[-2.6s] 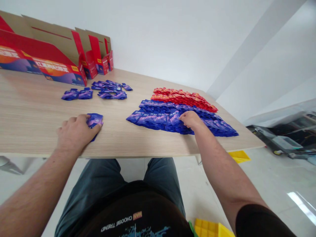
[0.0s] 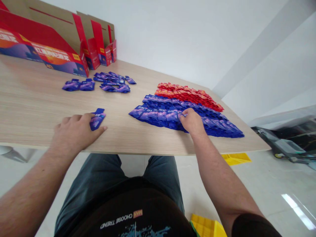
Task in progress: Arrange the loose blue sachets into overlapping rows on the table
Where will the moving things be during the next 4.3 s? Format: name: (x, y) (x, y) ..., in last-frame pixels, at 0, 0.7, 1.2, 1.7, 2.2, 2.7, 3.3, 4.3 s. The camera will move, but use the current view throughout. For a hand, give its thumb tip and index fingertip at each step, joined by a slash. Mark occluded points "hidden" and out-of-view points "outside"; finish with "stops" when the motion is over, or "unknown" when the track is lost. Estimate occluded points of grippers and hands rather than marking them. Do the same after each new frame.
blue sachet: (97, 120) (118, 112) (162, 112) (168, 114) hidden hidden hidden hidden
left hand: (107, 124)/(91, 117) (116, 118)/(107, 107) (164, 113)/(156, 102) (169, 115)/(159, 106) (143, 117)/(141, 108) (119, 124)/(116, 122) (119, 126)/(117, 127) (119, 124)/(116, 128)
right hand: (182, 116)/(182, 114) (192, 137)/(193, 135) (193, 138)/(193, 135) (193, 138)/(193, 135) (193, 139)/(193, 137) (191, 141)/(192, 147) (191, 141)/(189, 147) (188, 140)/(187, 143)

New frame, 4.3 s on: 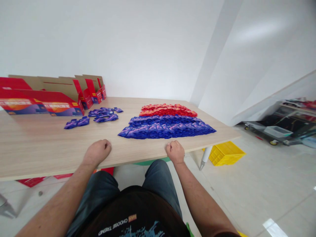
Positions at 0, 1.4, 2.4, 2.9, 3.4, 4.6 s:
blue sachet: hidden hidden hidden (113, 119) (111, 123) (105, 143)
blue sachet: hidden hidden hidden (98, 118) (94, 124) (69, 150)
left hand: (110, 144)/(109, 148) (109, 145)/(109, 147) (110, 125)/(109, 118) (117, 121)/(116, 116) (116, 126)/(114, 123) (104, 144)/(103, 134)

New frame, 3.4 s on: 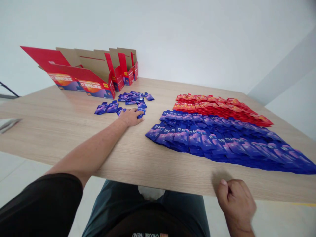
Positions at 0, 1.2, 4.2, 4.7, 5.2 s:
blue sachet: (140, 113) (130, 141) (220, 140) (225, 150) hidden
blue sachet: (121, 112) (94, 144) hidden hidden (202, 171)
blue sachet: (130, 111) hidden (117, 155) stops
left hand: (144, 119)/(143, 113) (129, 143)/(130, 129) unknown
right hand: (223, 180)/(225, 192) (222, 178)/(227, 190) (226, 139)/(228, 145) (231, 157)/(228, 158) (209, 178)/(211, 186)

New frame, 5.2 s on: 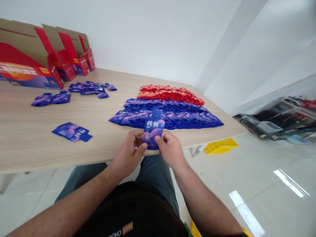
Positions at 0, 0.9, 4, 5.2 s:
blue sachet: (154, 130) (187, 116) hidden hidden
blue sachet: (72, 132) (72, 132) (193, 116) hidden
left hand: (145, 143)/(141, 135) (104, 135)/(97, 128) (88, 132)/(82, 126) (105, 99)/(97, 91)
right hand: (158, 133)/(161, 140) (186, 113)/(185, 114) (196, 115)/(195, 118) (181, 135)/(183, 138)

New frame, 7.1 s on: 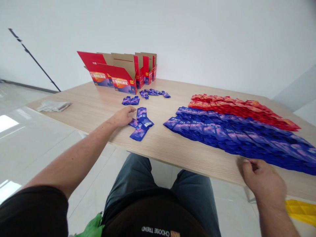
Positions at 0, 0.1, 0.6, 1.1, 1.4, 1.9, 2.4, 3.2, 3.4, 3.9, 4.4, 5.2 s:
blue sachet: (134, 122) (134, 122) (129, 126) (156, 138) (191, 158) (310, 140) hidden hidden hidden hidden hidden hidden
blue sachet: (139, 132) (139, 132) (139, 132) (139, 132) (139, 132) (139, 132) (139, 132) (139, 132) (142, 130) (146, 131) (193, 160) outside
left hand: (132, 120)/(137, 111) (132, 125)/(137, 116) (131, 127)/(126, 125) (156, 137)/(152, 141) (185, 153)/(181, 158) (171, 144)/(166, 145) (171, 141)/(165, 143) (143, 127)/(140, 126) (143, 132)/(138, 125) (146, 131)/(142, 133) (195, 162)/(184, 163) unknown
right hand: (243, 159)/(245, 164) (243, 159)/(245, 164) (244, 159)/(244, 163) (196, 167)/(192, 164) (187, 166)/(183, 168) (312, 147)/(313, 156) unknown

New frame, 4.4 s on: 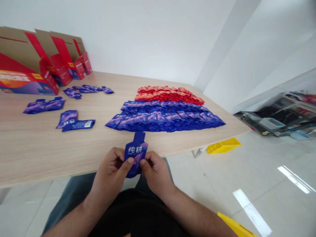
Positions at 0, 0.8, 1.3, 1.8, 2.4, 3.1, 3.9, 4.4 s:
blue sachet: (135, 155) (213, 110) (205, 117) hidden hidden hidden hidden hidden
right hand: (139, 160)/(140, 164) (216, 109)/(218, 113) (205, 116)/(207, 118) (207, 124)/(206, 125) (188, 140)/(188, 140) stops

